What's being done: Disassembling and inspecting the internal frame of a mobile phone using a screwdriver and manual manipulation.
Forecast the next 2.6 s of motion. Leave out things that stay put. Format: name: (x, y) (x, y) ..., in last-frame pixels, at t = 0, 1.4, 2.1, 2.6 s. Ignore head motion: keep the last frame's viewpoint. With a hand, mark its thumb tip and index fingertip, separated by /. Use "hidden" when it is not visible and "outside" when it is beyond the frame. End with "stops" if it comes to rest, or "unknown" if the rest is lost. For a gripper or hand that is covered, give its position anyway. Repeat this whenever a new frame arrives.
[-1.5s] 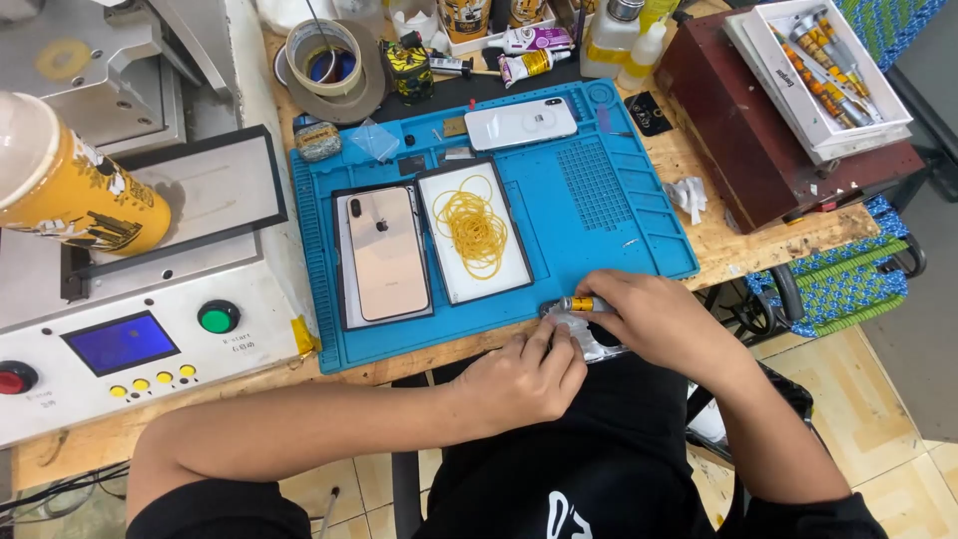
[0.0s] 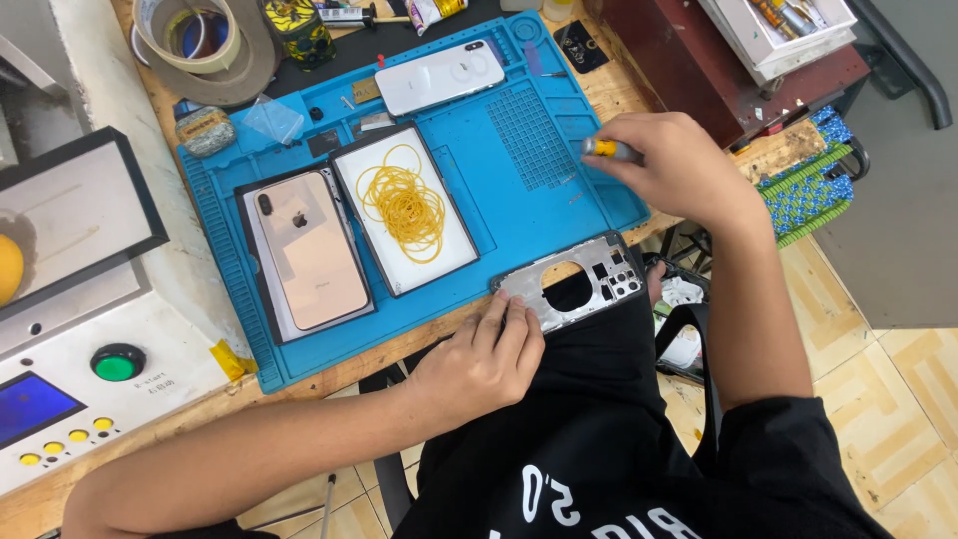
metal phone frame with round cutout: (572, 284) (557, 298) (552, 292) (564, 284)
gray and yellow screwdriver: (614, 151) (662, 290) (656, 281) (669, 278)
left hand: (526, 330)/(527, 318) outside unknown
right hand: (591, 161)/(588, 158) (630, 289)/(607, 285) (626, 279)/(603, 271) (638, 275)/(616, 267)

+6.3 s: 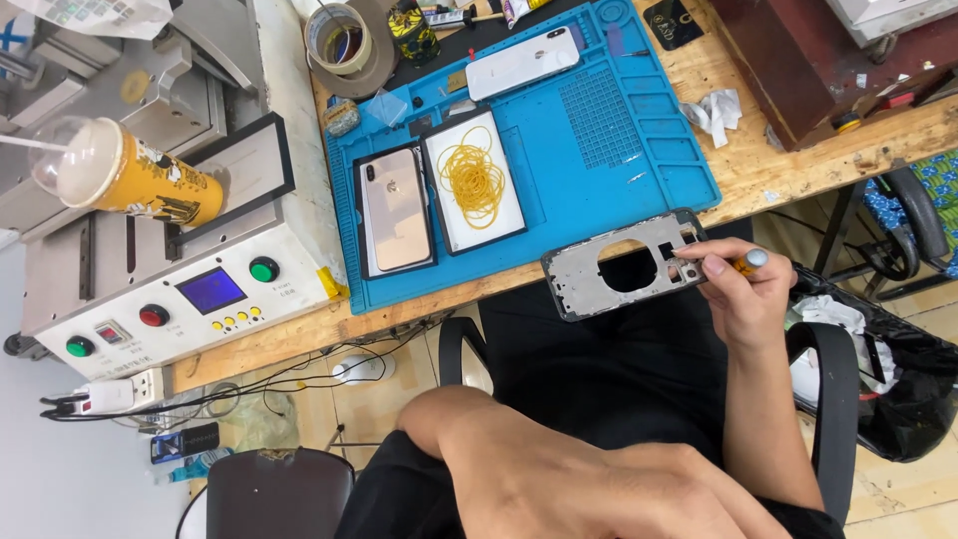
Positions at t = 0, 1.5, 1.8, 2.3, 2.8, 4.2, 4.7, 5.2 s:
metal phone frame with round cutout: (624, 265) (624, 261) (626, 263) (626, 265) (623, 263) (588, 292) (587, 287) (628, 241)
gray and yellow screwdriver: (742, 266) (740, 260) (741, 261) (738, 264) (735, 262) (698, 282) (691, 275) (713, 267)
right hand: (706, 257)/(686, 249) (704, 254)/(684, 243) (704, 254)/(684, 243) (701, 257)/(682, 244) (700, 256)/(681, 246) (656, 275)/(637, 266) (653, 276)/(638, 267) (674, 266)/(658, 267)

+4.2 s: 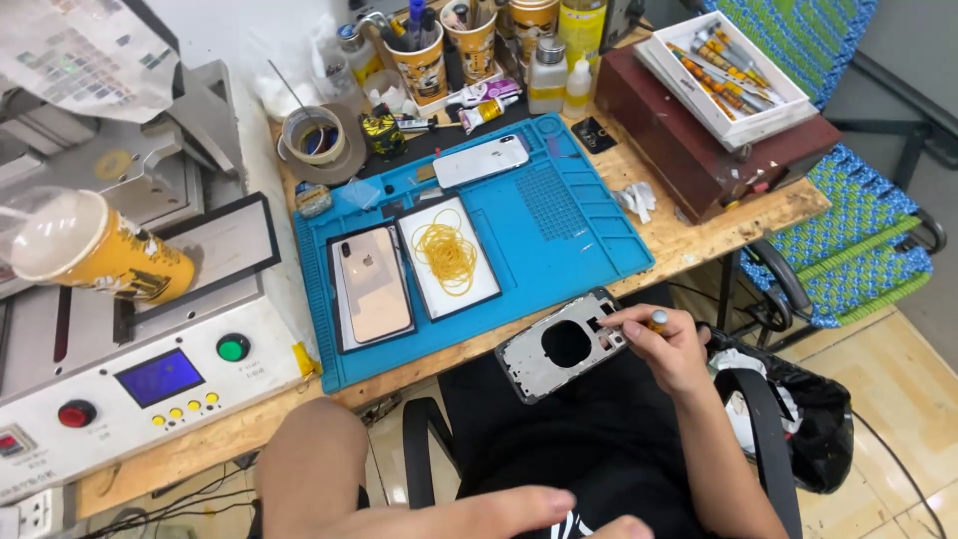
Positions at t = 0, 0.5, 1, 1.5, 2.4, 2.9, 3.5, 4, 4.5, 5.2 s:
metal phone frame with round cutout: (564, 344) (561, 341) (591, 297) (582, 306) (585, 291) (586, 297) (499, 279) (485, 237) (493, 251) (488, 261)
gray and yellow screwdriver: (654, 325) (647, 320) (662, 313) (683, 306) (685, 310) (704, 284) (580, 233) (570, 268) (596, 268) (589, 268)
right hand: (620, 323)/(602, 317) (617, 325)/(602, 319) (632, 315)/(618, 318) (655, 302)/(634, 290) (660, 297)/(636, 295) (661, 277)/(641, 276) (566, 225)/(527, 193) (532, 264)/(519, 262) (556, 266)/(540, 266) (555, 274)/(537, 276)

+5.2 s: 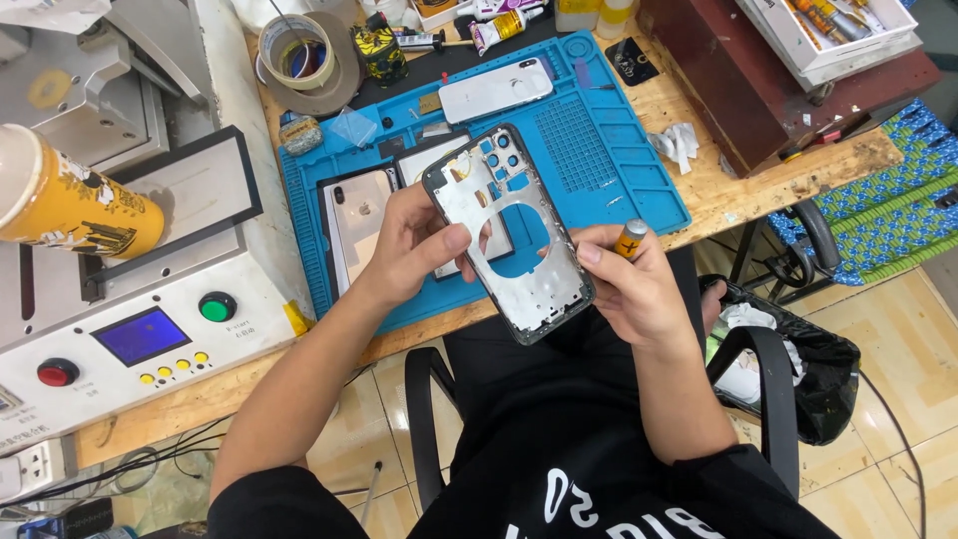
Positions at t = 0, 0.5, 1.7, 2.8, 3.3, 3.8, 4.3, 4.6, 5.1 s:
metal phone frame with round cutout: (509, 237) (512, 237) (607, 325) (561, 275) (558, 278) (552, 277) stops
gray and yellow screwdriver: (626, 247) (628, 242) (687, 259) (786, 260) (635, 282) (603, 277) stops
left hand: (474, 230)/(483, 231) (477, 243)/(486, 236) (587, 340)/(613, 355) (530, 291)/(549, 282) (533, 292)/(541, 274) (545, 313)/(542, 275) stops
right hand: (584, 251)/(563, 252) (586, 245)/(566, 247) (639, 270)/(625, 278) (826, 259)/(827, 243) (647, 312)/(698, 308) (598, 309)/(646, 297) stops

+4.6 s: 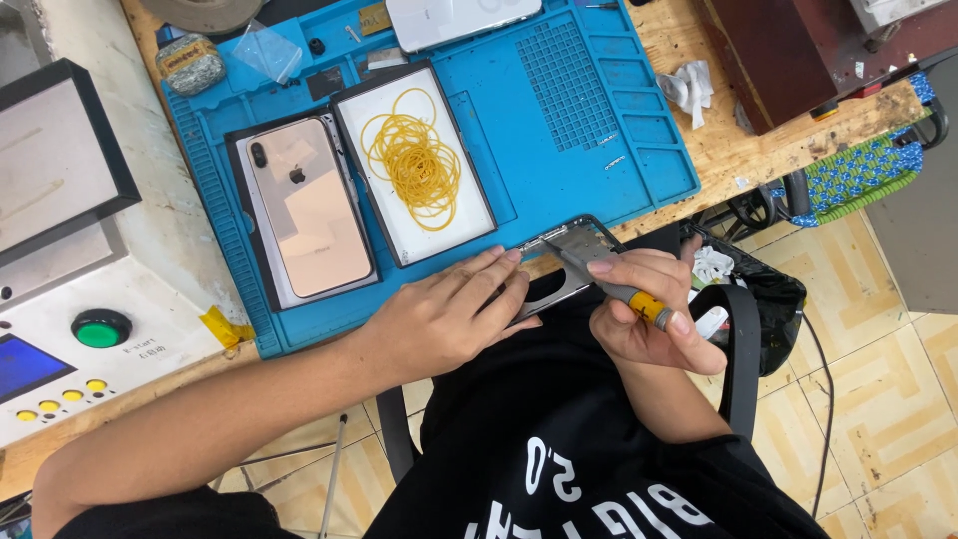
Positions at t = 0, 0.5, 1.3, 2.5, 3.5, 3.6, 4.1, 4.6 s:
gray and yellow screwdriver: (615, 289) (616, 289) (614, 291) (605, 308) (605, 312) (609, 309) (604, 312) (599, 307)
left hand: (532, 321)/(529, 279) (531, 323)/(527, 278) (533, 324)/(529, 279) (530, 329)/(531, 294) (529, 335)/(531, 302) (530, 336)/(532, 303) (528, 331)/(530, 298) (528, 330)/(530, 296)
right hand: (615, 332)/(677, 324) (618, 334)/(673, 325) (609, 334)/(670, 331) (582, 300)/(635, 336) (581, 299)/(635, 336) (580, 301)/(630, 336) stops

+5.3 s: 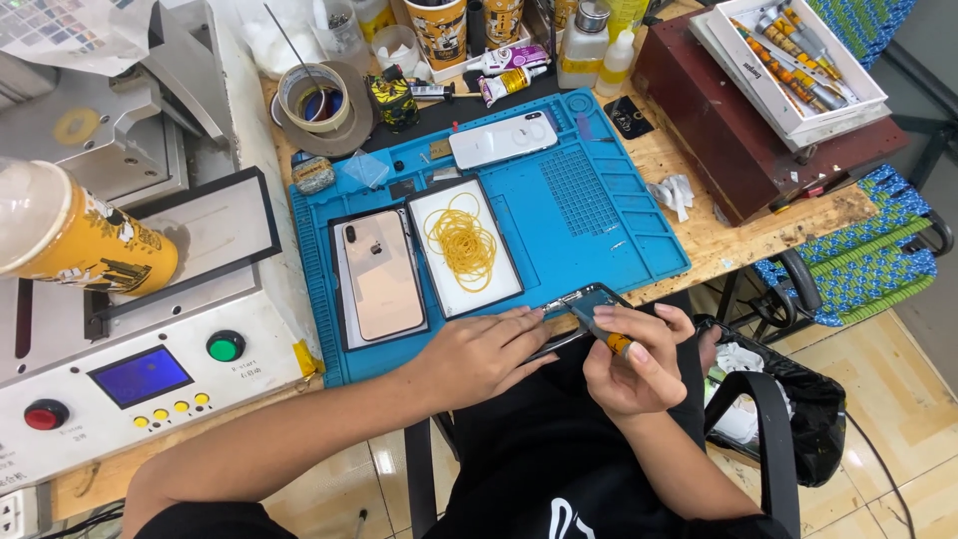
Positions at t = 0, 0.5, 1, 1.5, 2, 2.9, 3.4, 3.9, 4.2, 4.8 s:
right hand: (590, 334)/(627, 353) (591, 335)/(636, 353) (596, 330)/(640, 352) (589, 337)/(631, 356) (585, 339)/(634, 356) (591, 339)/(637, 360) (579, 354)/(633, 366) (587, 343)/(638, 358) (590, 332)/(648, 352) (586, 332)/(652, 343)

